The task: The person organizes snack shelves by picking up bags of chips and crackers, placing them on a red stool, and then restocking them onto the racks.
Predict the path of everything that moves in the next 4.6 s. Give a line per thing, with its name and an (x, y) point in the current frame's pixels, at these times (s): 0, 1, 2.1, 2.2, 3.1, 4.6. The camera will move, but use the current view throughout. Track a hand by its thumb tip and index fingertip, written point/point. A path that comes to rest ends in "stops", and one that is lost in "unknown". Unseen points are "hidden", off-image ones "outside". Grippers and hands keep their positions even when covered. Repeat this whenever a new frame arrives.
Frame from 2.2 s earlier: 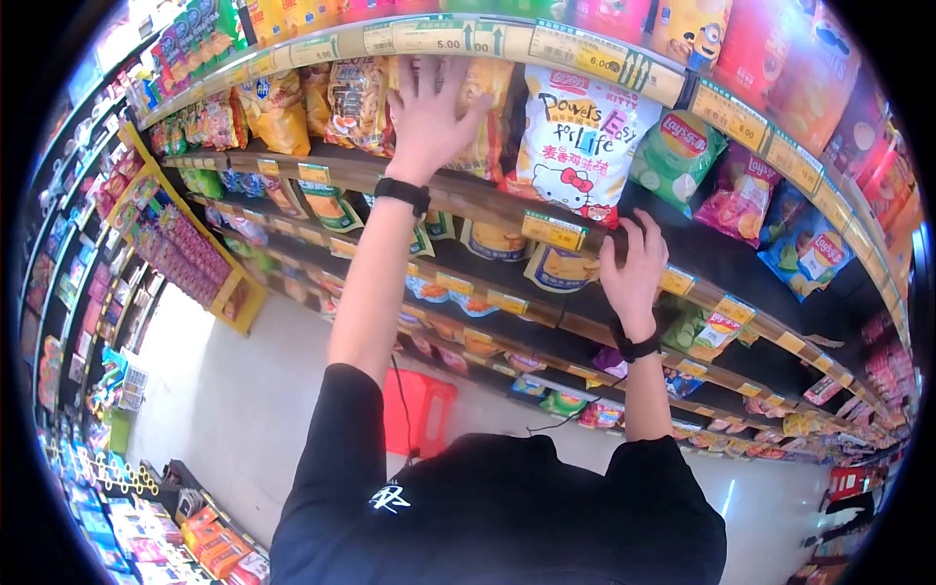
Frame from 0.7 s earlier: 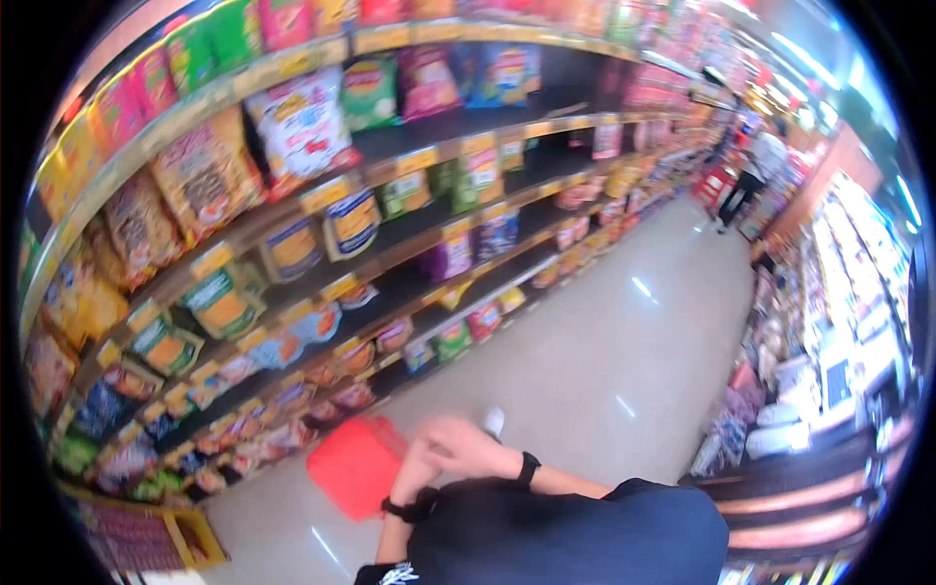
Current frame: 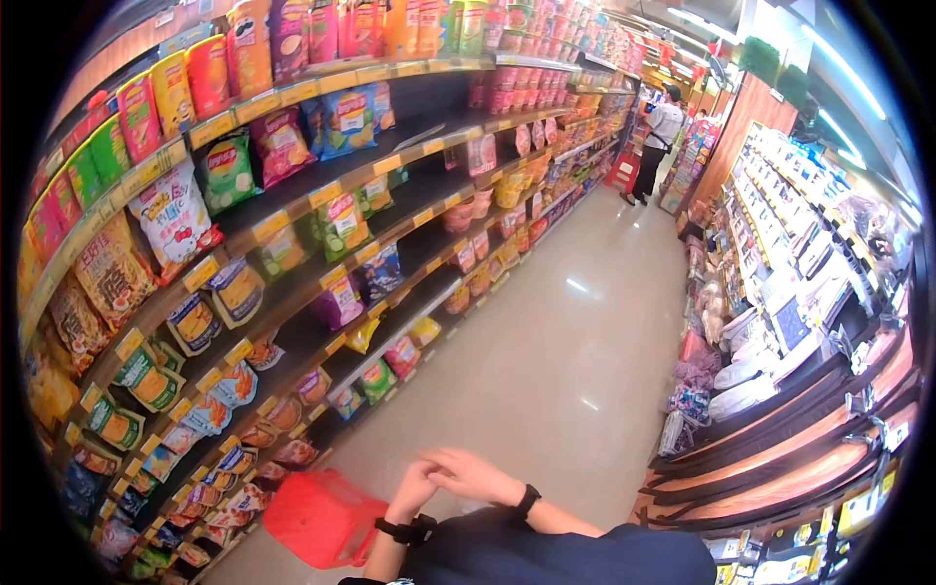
green Lay's cucumber chip bag: (341, 224) (341, 224) (344, 226) (344, 228) (338, 279) (291, 466)
left hand: (446, 468)/(452, 461) (389, 385)/(397, 384) (337, 247)/(315, 237) (342, 247)/(320, 240) (341, 320)/(321, 317) (339, 514)/(337, 517)
right hand: (434, 476)/(425, 456) (477, 377)/(473, 379) (376, 230)/(377, 219) (366, 229)/(369, 214) (344, 268)/(335, 273) (275, 440)/(267, 444)

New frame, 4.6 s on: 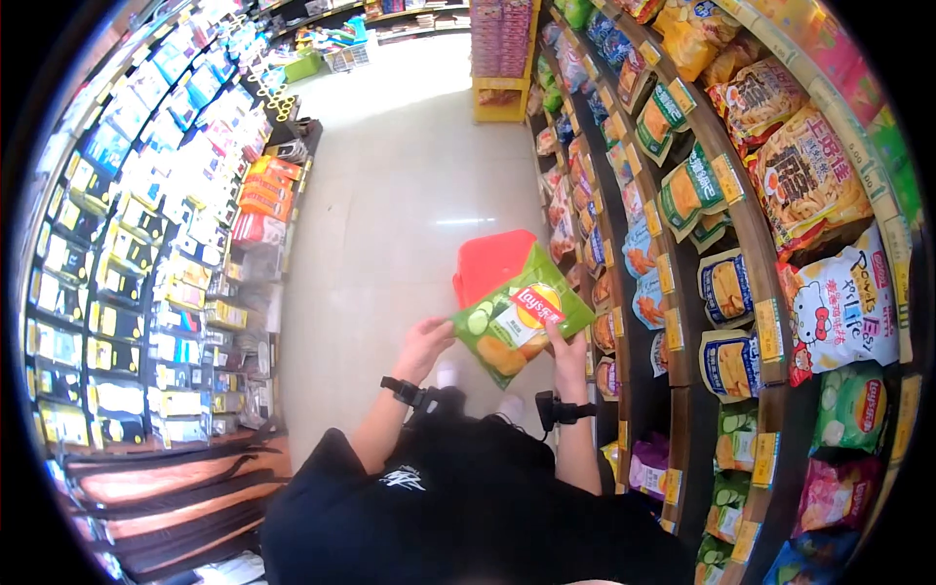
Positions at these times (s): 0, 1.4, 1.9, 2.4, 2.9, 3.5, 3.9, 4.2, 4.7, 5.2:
green Lay's cucumber chip bag: (522, 316) (499, 253) (506, 247) stops
green Lay's cucumber chip bag: (708, 575) (708, 575) (708, 575) (708, 575) (708, 575) (708, 575) (708, 575) (708, 575) outside outside
left hand: (448, 321)/(451, 316) (454, 238)/(454, 242) (467, 237)/(463, 237) (473, 225)/(472, 230) (504, 318)/(506, 323) (553, 469)/(555, 471) (644, 506)/(646, 507) (670, 549)/(677, 549) (702, 563)/(705, 556) outside/(707, 581)
right hand: (553, 320)/(560, 306) (539, 261)/(540, 262) (533, 261)/(538, 267) (539, 308)/(540, 311) (513, 496)/(518, 492) (474, 584)/(478, 581) outside outside outside outside

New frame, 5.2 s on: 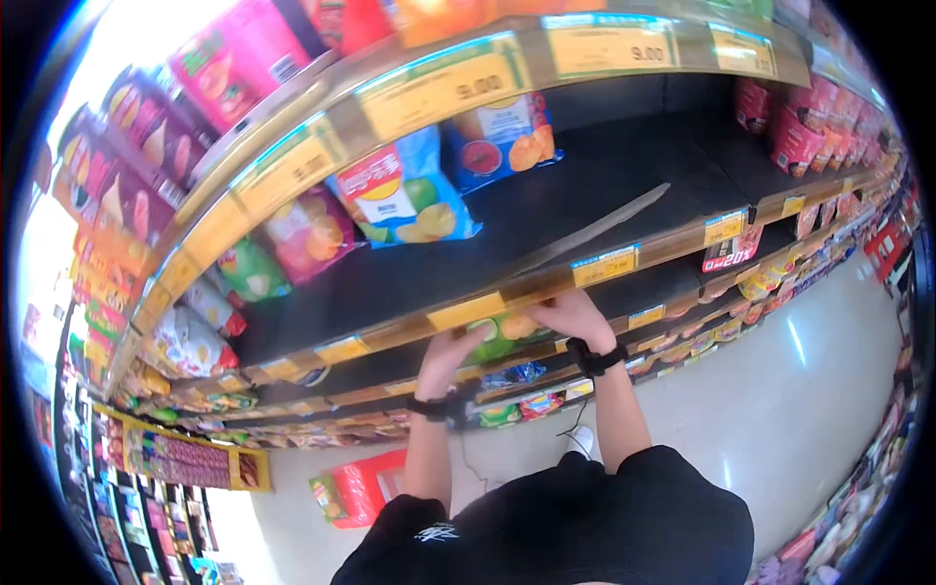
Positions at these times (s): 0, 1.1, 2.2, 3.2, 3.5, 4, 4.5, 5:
green Lay's cucumber chip bag: (509, 332) (323, 518) (358, 504) (353, 498) stops
green Lay's cucumber chip bag: (402, 327) (402, 327) (402, 327) (402, 327) (402, 327) (402, 327) (420, 342) (403, 380)
left hand: (487, 327)/(479, 308) (338, 550)/(333, 538) (349, 523)/(355, 523) (359, 502)/(368, 501) (403, 474)/(410, 470) (383, 356)/(383, 342) (412, 329)/(413, 319) (400, 420)/(399, 399)
right hand: (524, 309)/(529, 290) (311, 485)/(312, 484) (361, 479)/(366, 481) (409, 446)/(410, 439) (528, 445)/(526, 436) (468, 376)/(470, 365) (441, 328)/(444, 305) (450, 404)/(450, 378)

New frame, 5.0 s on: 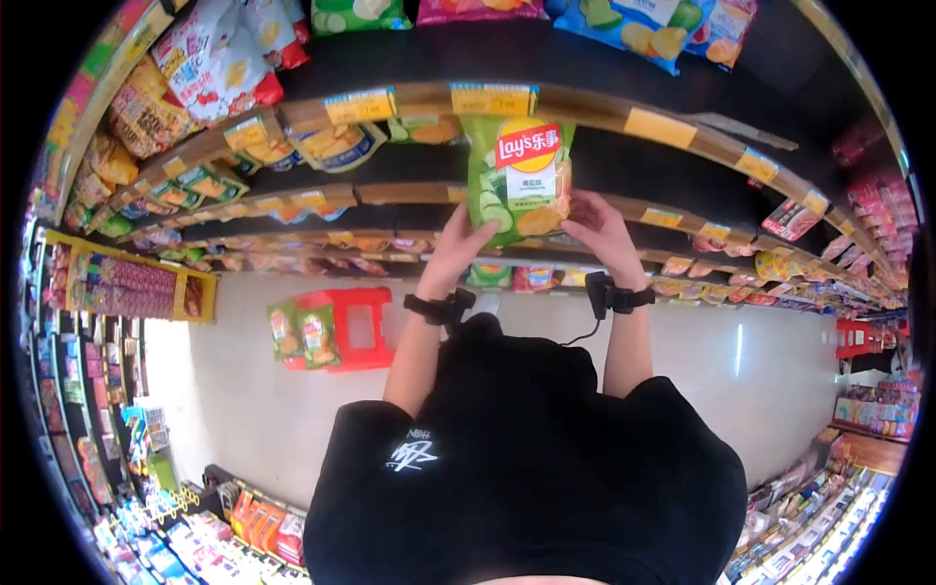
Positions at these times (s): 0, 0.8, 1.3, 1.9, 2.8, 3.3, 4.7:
green Lay's cucumber chip bag: (521, 175) (463, 382) (383, 439) (305, 440) (267, 381) (257, 355) (278, 332)
left hand: (498, 222)/(492, 199) (452, 430)/(437, 398) (396, 480)/(380, 452) (314, 478)/(307, 454) (269, 423)/(275, 415) (244, 390)/(252, 385) (286, 359)/(291, 362)
right hand: (564, 221)/(566, 195) (505, 331)/(500, 327) (386, 377)/(390, 376) (302, 397)/(305, 398) (279, 337)/(284, 337) (280, 317)/(284, 317) (337, 306)/(341, 297)

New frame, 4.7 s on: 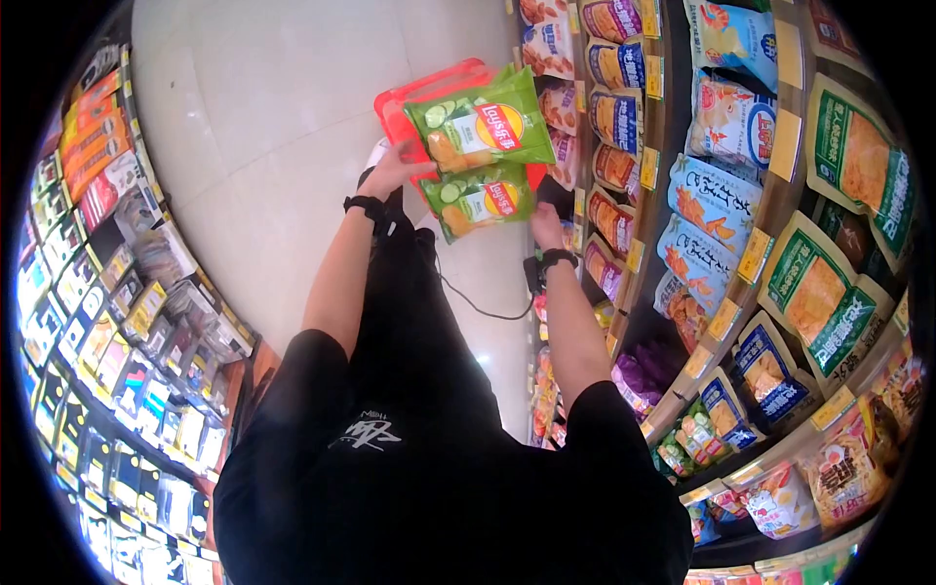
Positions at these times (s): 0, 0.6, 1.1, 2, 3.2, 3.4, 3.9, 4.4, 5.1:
green Lay's cucumber chip bag: (480, 200) (481, 238) (532, 340) (477, 491) (584, 495) (602, 489) (650, 464) (661, 438) (669, 445)
left hand: (433, 162)/(415, 140) (419, 231)/(415, 235) (447, 284)/(442, 280) (449, 433)/(446, 428) (584, 454)/(585, 450) (592, 455)/(598, 448) (651, 448)/(657, 444) (671, 438)/(673, 431) (654, 459)/(657, 452)
right hand: (531, 206)/(540, 199) (529, 247)/(528, 244) (574, 369)/(582, 360) (486, 508)/(494, 504) (581, 517)/(579, 511) (602, 506)/(599, 503) (661, 473)/(661, 472) (680, 449)/(683, 448) (655, 466)/(658, 464)

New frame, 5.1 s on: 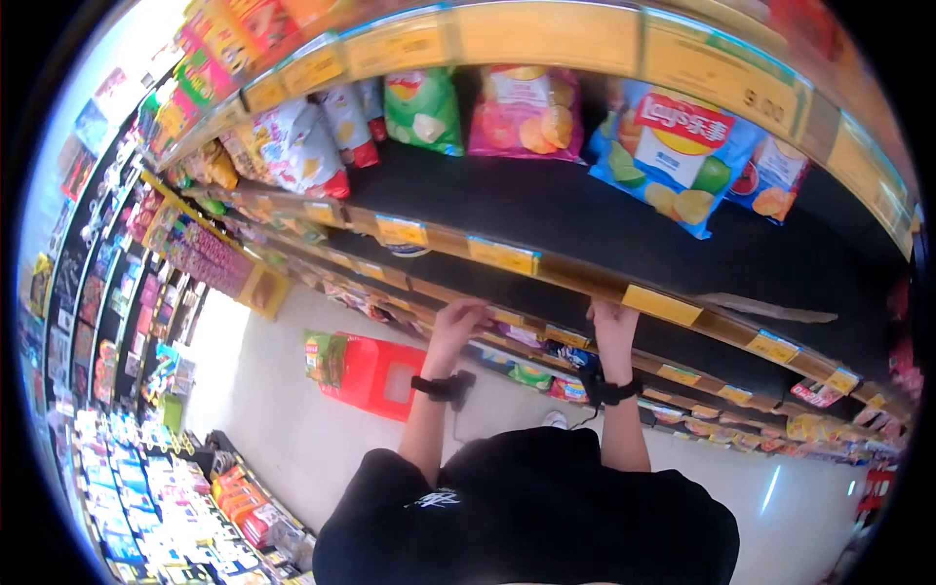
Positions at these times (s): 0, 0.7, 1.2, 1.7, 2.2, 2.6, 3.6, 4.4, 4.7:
green Lay's cucumber chip bag: (325, 358) (325, 358) (325, 358) (325, 358) (325, 358) (324, 356) (362, 400) (510, 494) (587, 469)
left hand: (476, 308)/(483, 302) (325, 421)/(330, 416) (322, 470)/(326, 462) (289, 421)/(292, 414) (280, 399)/(285, 396) (295, 376)/(301, 376) (316, 401)/(323, 402) (448, 459)/(467, 452) (512, 440)/(534, 438)
right hand: (596, 293)/(596, 287) (386, 365)/(387, 365) (325, 379)/(325, 380) (300, 337)/(299, 339) (318, 334)/(319, 334) (337, 334)/(340, 328) (394, 399)/(400, 400) (554, 543)/(554, 539) (656, 505)/(653, 500)

